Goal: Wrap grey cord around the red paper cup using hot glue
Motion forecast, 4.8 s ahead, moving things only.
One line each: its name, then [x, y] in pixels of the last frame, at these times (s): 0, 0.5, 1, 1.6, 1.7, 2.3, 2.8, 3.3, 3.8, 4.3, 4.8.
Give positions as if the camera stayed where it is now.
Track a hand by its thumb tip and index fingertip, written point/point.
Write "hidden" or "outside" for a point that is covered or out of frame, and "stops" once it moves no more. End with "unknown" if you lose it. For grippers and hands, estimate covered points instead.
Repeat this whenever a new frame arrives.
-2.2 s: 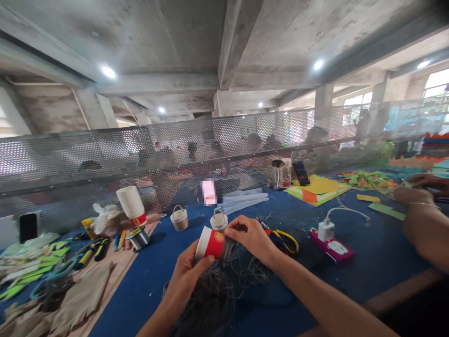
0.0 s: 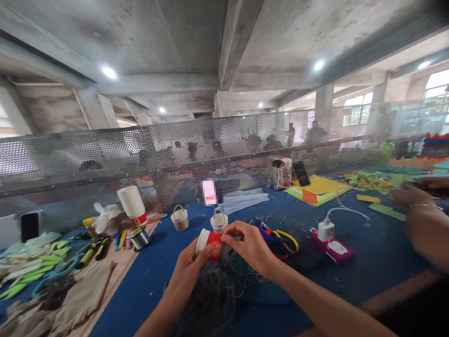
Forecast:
red paper cup: [211, 244] [212, 245] [212, 245] [207, 242] [207, 242] [208, 238] [207, 236] [202, 234] stops
blue hot glue gun: [271, 238] [271, 238] [271, 238] [271, 238] [271, 238] [263, 235] [264, 213] [241, 239] [237, 245] stops
left hand: [214, 244]/[218, 246] [215, 245]/[219, 245] [215, 245]/[219, 245] [208, 240]/[212, 236] [207, 239]/[211, 236] [209, 243]/[213, 231] [208, 240]/[212, 233] [205, 237]/[208, 231] stops
right hand: [224, 236]/[222, 237] [225, 236]/[224, 237] [225, 233]/[225, 236] [241, 220]/[238, 222] [253, 221]/[251, 222] [267, 240]/[268, 233] [261, 221]/[265, 214] [239, 250]/[241, 251] [236, 258]/[245, 260] stops

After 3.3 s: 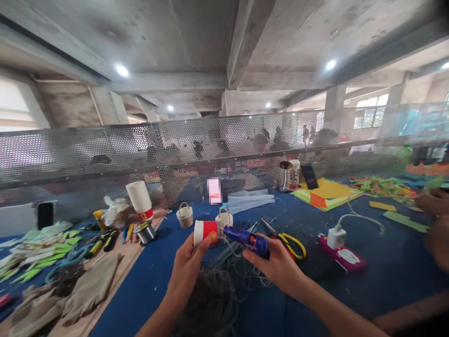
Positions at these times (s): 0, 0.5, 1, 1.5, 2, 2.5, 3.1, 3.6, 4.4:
right hand: [245, 252]/[247, 253] [242, 261]/[250, 263] [243, 258]/[254, 264] [243, 259]/[254, 263] [243, 259]/[255, 264] [244, 258]/[256, 263] [243, 258]/[257, 263] [244, 257]/[258, 263] [246, 253]/[258, 260]

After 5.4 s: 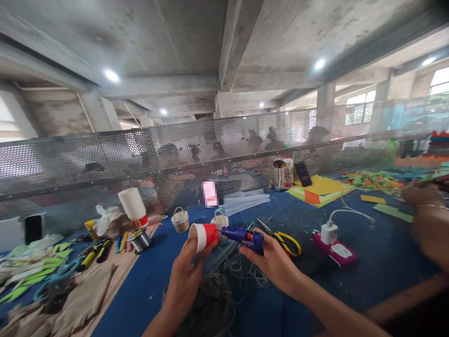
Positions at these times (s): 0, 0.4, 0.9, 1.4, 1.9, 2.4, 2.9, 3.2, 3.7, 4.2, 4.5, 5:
red paper cup: [204, 237] [205, 237] [203, 236] [202, 234] [201, 237] [203, 239] [203, 239] [203, 237] [213, 246] stops
blue hot glue gun: [245, 238] [246, 235] [245, 238] [246, 237] [251, 229] [256, 236] [273, 245] stops
left hand: [211, 249]/[213, 234] [208, 251]/[214, 238] [208, 248]/[211, 236] [205, 240]/[207, 233] [202, 239]/[205, 231] [204, 240]/[209, 235] [204, 240]/[210, 234] [203, 239]/[208, 236] [213, 248]/[218, 248] [216, 249]/[218, 257] stops
right hand: [243, 248]/[246, 249] [243, 246]/[241, 243] [242, 250]/[243, 249] [243, 248]/[247, 247] [260, 239]/[257, 225] [266, 245]/[262, 236] [233, 256]/[229, 240] [226, 244]/[226, 247] [230, 232]/[227, 236] [232, 231]/[230, 233] stops

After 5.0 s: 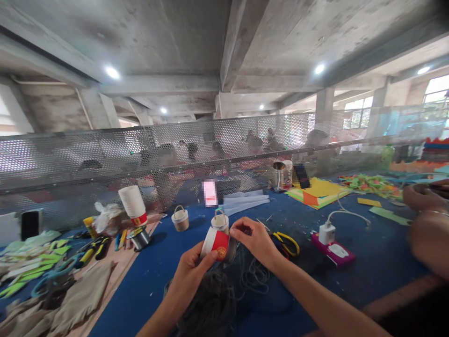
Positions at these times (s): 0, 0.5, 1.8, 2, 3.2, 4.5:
left hand: [218, 250]/[220, 256] [219, 252]/[223, 254] [218, 247]/[225, 251] [218, 247]/[224, 253] [216, 247]/[223, 245] [218, 249]/[226, 251]
right hand: [232, 231]/[232, 232] [232, 232]/[231, 236] [233, 236]/[232, 237] [233, 237]/[232, 237] [229, 243]/[228, 244] [232, 235]/[231, 238]

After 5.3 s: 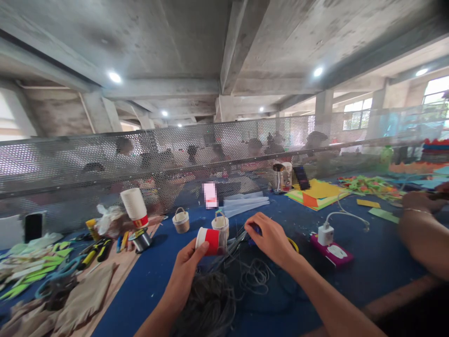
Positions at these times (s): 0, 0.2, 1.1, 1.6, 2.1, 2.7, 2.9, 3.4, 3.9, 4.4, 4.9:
red paper cup: [210, 242] [209, 241] [207, 241] [204, 240] [201, 237] stops
blue hot glue gun: [254, 234] [256, 238] [259, 217] [242, 242] [238, 246] [238, 246] [238, 246] [237, 248] stops
left hand: [206, 241]/[215, 237] [207, 240]/[214, 236] [217, 250]/[211, 237] [217, 247]/[208, 237] [212, 245]/[203, 233] [211, 244]/[204, 235] [211, 243]/[203, 233] [210, 243]/[202, 233] [205, 240]/[206, 232] stops
right hand: [249, 228]/[247, 230] [262, 242]/[262, 237] [252, 226]/[252, 223] [239, 255]/[240, 253] [238, 259]/[244, 260] [238, 258]/[244, 258] [237, 259]/[243, 259] [237, 261]/[245, 260] stops

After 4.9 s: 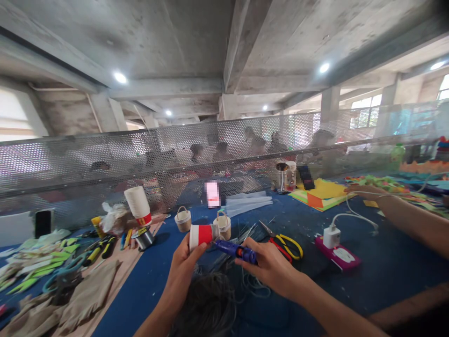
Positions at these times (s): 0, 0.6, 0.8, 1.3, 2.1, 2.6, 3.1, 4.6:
blue hot glue gun: [237, 251] [236, 251] [236, 251] [238, 249] [238, 249] [237, 250] [239, 247] [242, 239]
right hand: [239, 263]/[248, 261] [240, 261]/[247, 259] [240, 261]/[247, 259] [241, 259]/[250, 258] [239, 260]/[251, 260] [239, 261]/[249, 261] [240, 257]/[251, 257] [242, 249]/[253, 252]

